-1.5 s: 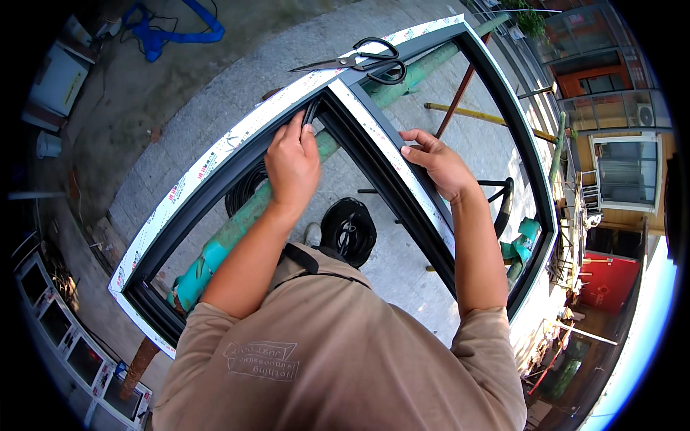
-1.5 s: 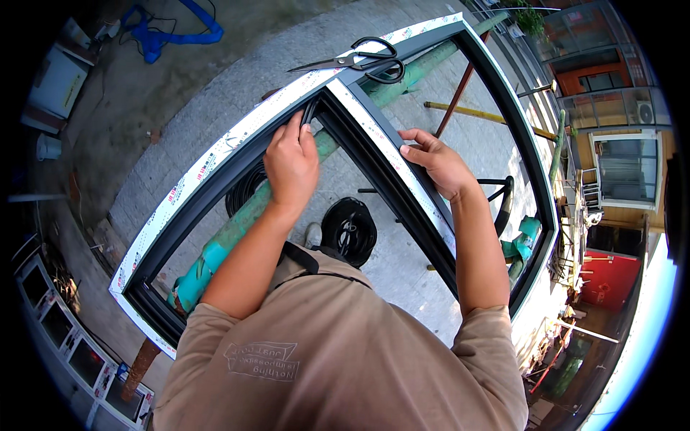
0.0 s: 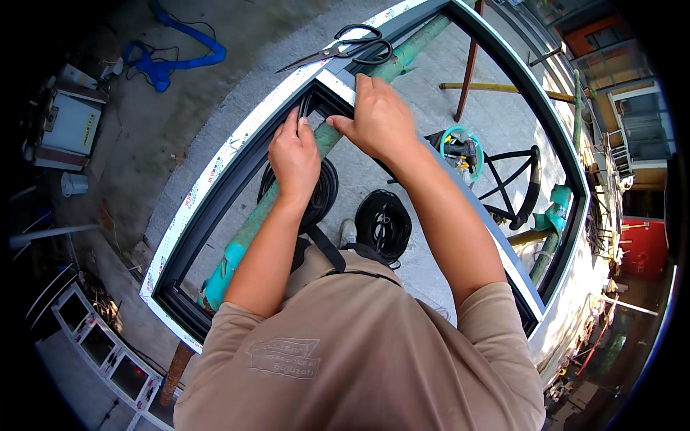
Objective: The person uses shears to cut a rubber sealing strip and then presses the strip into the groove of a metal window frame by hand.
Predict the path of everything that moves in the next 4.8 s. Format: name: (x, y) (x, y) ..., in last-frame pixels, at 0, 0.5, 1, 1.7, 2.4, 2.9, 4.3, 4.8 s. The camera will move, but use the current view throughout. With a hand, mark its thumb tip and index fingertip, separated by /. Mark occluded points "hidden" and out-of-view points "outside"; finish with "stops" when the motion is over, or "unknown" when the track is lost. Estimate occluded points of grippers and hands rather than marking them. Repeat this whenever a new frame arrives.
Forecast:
black rubber sealing strip: (305, 108) (306, 107) (306, 106) (304, 117) (297, 118) (287, 137) (277, 146) (274, 143)
left hand: (302, 120)/(296, 109) (305, 119)/(299, 107) (303, 119)/(297, 108) (297, 119)/(294, 110) (299, 124)/(287, 120) (234, 123)/(223, 149) (283, 125)/(244, 136) (281, 121)/(241, 135)
right hand: (333, 123)/(362, 89) (336, 106)/(353, 81) (337, 112)/(355, 77) (317, 149)/(318, 128) (293, 156)/(298, 159) (286, 156)/(296, 159) (272, 159)/(281, 163) (266, 160)/(276, 162)

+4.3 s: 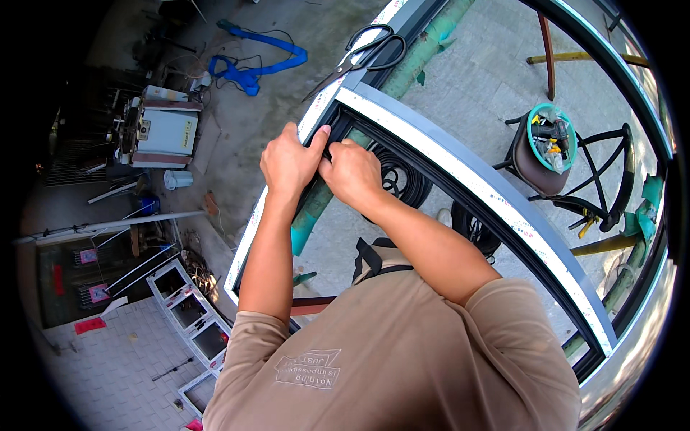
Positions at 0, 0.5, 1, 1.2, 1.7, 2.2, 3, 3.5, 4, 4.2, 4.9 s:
black rubber sealing strip: (327, 149) (324, 147) (324, 147) (326, 147) (326, 148) (332, 176) (340, 176) stops
left hand: (326, 131)/(297, 144) (325, 127)/(295, 143) (327, 120)/(299, 130) (330, 129)/(299, 129) (324, 129)/(298, 125) (329, 128)/(302, 124) (341, 131)/(313, 124) stops
right hand: (323, 161)/(336, 163) (319, 162)/(331, 162) (316, 161)/(328, 163) (314, 159)/(327, 161) (325, 156)/(336, 136) (326, 132)/(336, 132) (346, 137)/(358, 115) (359, 153)/(356, 114) (358, 143)/(362, 111) (354, 136)/(361, 109) (359, 149)/(350, 110)

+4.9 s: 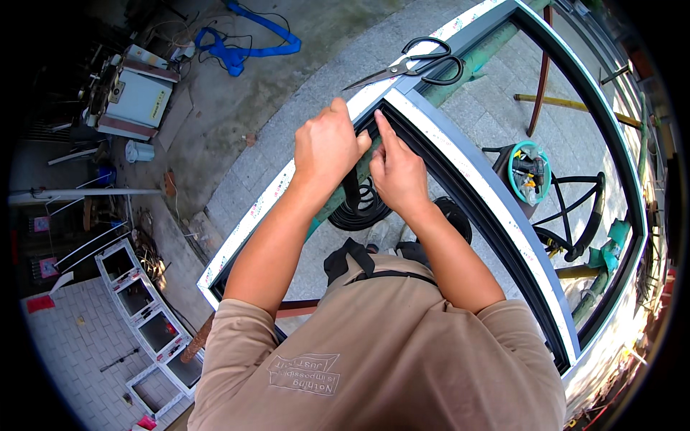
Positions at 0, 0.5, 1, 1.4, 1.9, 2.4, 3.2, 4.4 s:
black rubber sealing strip: (350, 185) (350, 185) (351, 186) (350, 180) (345, 183) (325, 201) (313, 184) (304, 185)
left hand: (362, 136)/(338, 122) (362, 136)/(338, 121) (362, 138)/(339, 118) (357, 143)/(336, 113) (352, 141)/(332, 110) (347, 139)/(333, 94) (312, 199)/(308, 199) (306, 189)/(310, 205)
right hand: (377, 156)/(379, 114) (379, 157)/(382, 115) (379, 153)/(383, 131) (350, 188)/(356, 180) (347, 211)/(351, 197) (331, 237)/(344, 227) (344, 181)/(352, 170) (398, 70)/(392, 49)

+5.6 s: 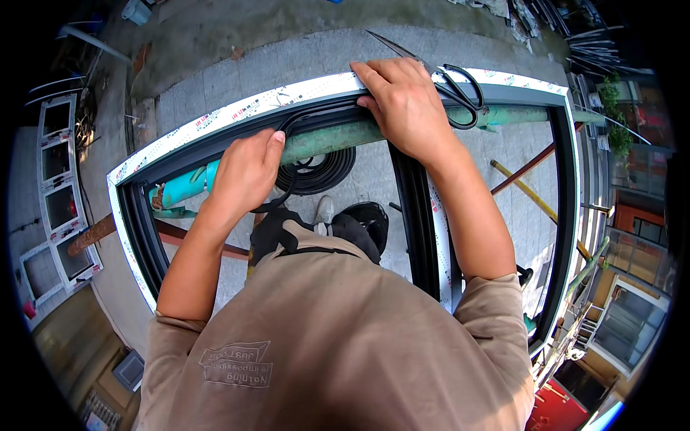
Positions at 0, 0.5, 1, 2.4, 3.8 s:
left hand: (280, 133)/(270, 153) (281, 130)/(269, 152) (280, 127)/(264, 151) (277, 120)/(264, 144) (282, 121)/(271, 138)
right hand: (364, 98)/(358, 67) (353, 100)/(357, 66) (335, 104)/(348, 71) (316, 105)/(318, 75) (329, 98)/(315, 71)

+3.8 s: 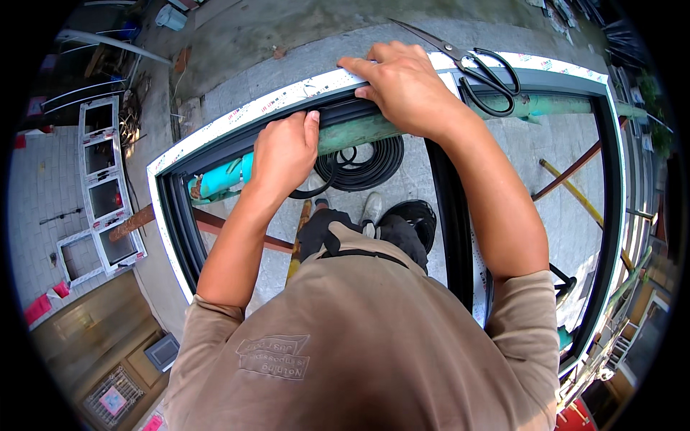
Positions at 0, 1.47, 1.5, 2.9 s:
black rubber sealing strip: (319, 112) (284, 177) stops
left hand: (317, 112)/(308, 130) (303, 111)/(294, 130) stops
right hand: (362, 88)/(346, 62) (487, 234)/(482, 223) (487, 234)/(482, 222) (388, 216)/(400, 211)

